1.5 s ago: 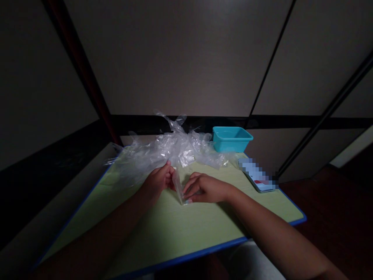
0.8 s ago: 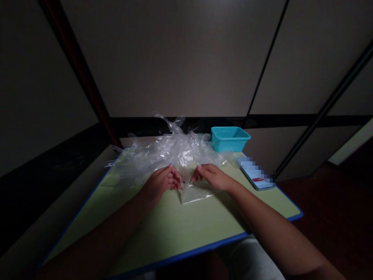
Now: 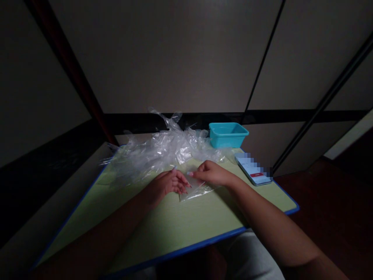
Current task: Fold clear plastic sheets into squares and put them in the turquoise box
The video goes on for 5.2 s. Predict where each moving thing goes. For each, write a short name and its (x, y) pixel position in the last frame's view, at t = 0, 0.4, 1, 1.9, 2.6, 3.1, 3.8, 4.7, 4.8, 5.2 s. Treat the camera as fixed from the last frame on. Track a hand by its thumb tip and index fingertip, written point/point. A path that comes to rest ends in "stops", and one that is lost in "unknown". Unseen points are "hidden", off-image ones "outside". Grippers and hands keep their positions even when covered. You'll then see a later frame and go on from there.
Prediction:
left hand: (180, 169)/(186, 183) (181, 171)/(180, 164) (187, 186)/(189, 173) (191, 199)/(195, 181) (193, 194)/(198, 176) (194, 200)/(200, 182) (192, 196)/(197, 178) (194, 199)/(192, 169) (194, 196)/(189, 164) (195, 200)/(194, 169)
right hand: (189, 176)/(202, 184) (193, 177)/(201, 185) (198, 179)/(205, 186) (204, 175)/(208, 178) (201, 176)/(207, 178) (203, 176)/(208, 178) (201, 173)/(204, 174) (199, 169)/(204, 169) stops

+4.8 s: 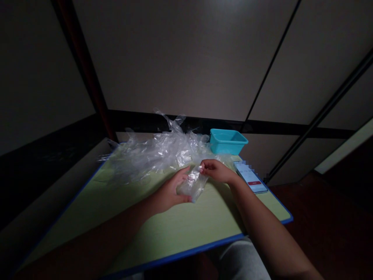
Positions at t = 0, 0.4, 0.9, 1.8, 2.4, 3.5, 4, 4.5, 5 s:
left hand: (194, 200)/(190, 167) (194, 204)/(195, 172) (194, 202)/(196, 175) (191, 195)/(200, 181) (191, 198)/(201, 189) (190, 198)/(200, 182) (188, 190)/(191, 172) (188, 196)/(195, 179) (192, 200)/(204, 192)
right hand: (199, 171)/(204, 173) (200, 171)/(204, 173) (196, 174)/(201, 175) (197, 172)/(199, 173) (199, 171)/(201, 174) (198, 174)/(196, 172) (199, 172)/(198, 170) stops

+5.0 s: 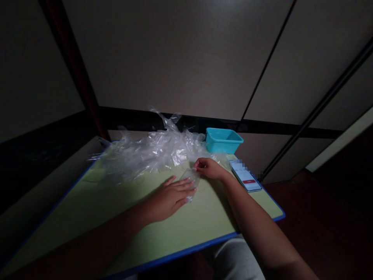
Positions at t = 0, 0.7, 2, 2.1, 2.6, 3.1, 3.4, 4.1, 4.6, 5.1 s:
left hand: (187, 199)/(199, 191) (181, 186)/(184, 176) (177, 190)/(181, 182) (179, 188)/(182, 179) (191, 216)/(200, 194) (192, 216)/(201, 194) (192, 216)/(201, 193) (191, 214)/(201, 195) (190, 215)/(201, 196) (187, 197)/(193, 185)
right hand: (195, 171)/(195, 171) (199, 173)/(196, 171) (198, 172)/(197, 171) (199, 172)/(197, 170) (202, 173)/(197, 169) (202, 172)/(197, 169) (204, 171)/(199, 170) (204, 175)/(200, 170) (203, 174)/(200, 171) (195, 170)/(195, 161)

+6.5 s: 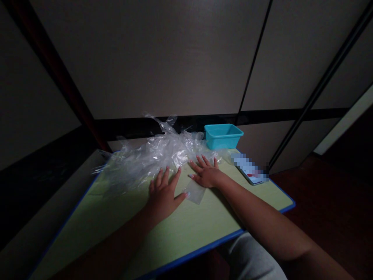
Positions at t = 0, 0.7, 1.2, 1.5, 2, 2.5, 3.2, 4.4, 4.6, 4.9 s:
clear plastic sheet: (195, 191) (196, 185) (195, 184) (193, 183) (194, 184) (194, 183) (194, 183) (194, 180) (192, 180) (188, 182)
left hand: (183, 192)/(179, 170) (193, 211)/(199, 191) (194, 219)/(199, 195) unknown
right hand: (189, 176)/(190, 161) (192, 166)/(195, 151) (195, 180)/(196, 154) (197, 190)/(193, 157) (198, 185)/(196, 159) (203, 168)/(203, 151) (202, 181)/(201, 154) (199, 190)/(192, 167) (195, 189)/(192, 166) (191, 176)/(191, 163)

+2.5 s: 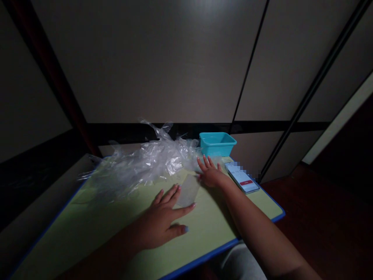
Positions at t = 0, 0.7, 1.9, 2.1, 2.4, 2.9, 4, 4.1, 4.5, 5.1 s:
clear plastic sheet: (188, 191) (188, 192) (187, 189) (185, 189) (182, 191) (180, 193) (182, 189) (181, 188) (175, 190) (178, 186)
left hand: (185, 230)/(193, 206) (185, 232)/(192, 206) (183, 231)/(196, 210) (183, 219)/(192, 203) (179, 210)/(179, 195) (182, 219)/(180, 197) (186, 223)/(185, 197) (185, 223)/(184, 197) (183, 218)/(178, 193) (184, 219)/(180, 193)
right hand: (197, 176)/(198, 158) (195, 190)/(196, 162) (192, 199)/(185, 175) (188, 198)/(186, 174) (184, 184)/(186, 171) (180, 188)/(174, 181) (187, 181)/(186, 170) (187, 183)/(185, 171) (183, 200)/(175, 189) (188, 184)/(184, 173)

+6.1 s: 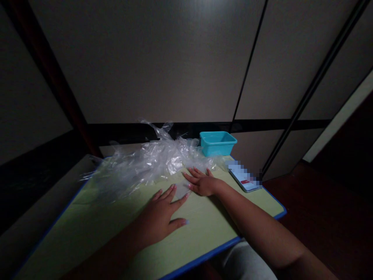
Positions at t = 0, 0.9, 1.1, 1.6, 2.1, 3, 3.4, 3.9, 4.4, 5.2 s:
clear plastic sheet: (183, 189) (181, 190) (180, 189) (183, 188) (184, 188) (191, 184) (191, 184) (191, 184) (191, 184) (183, 185)
left hand: (185, 222)/(188, 196) (184, 221)/(184, 201) (185, 221)/(185, 199) (184, 215)/(186, 196) (184, 220)/(188, 197) (181, 213)/(187, 196) stops
right hand: (187, 186)/(183, 173) (180, 195)/(174, 182) (181, 193)/(176, 181) (181, 189)/(177, 179) (191, 179)/(189, 170) (215, 147)/(199, 150) (215, 147)/(195, 151) (214, 149)/(196, 152) (203, 155)/(192, 155) (190, 192)/(186, 177)

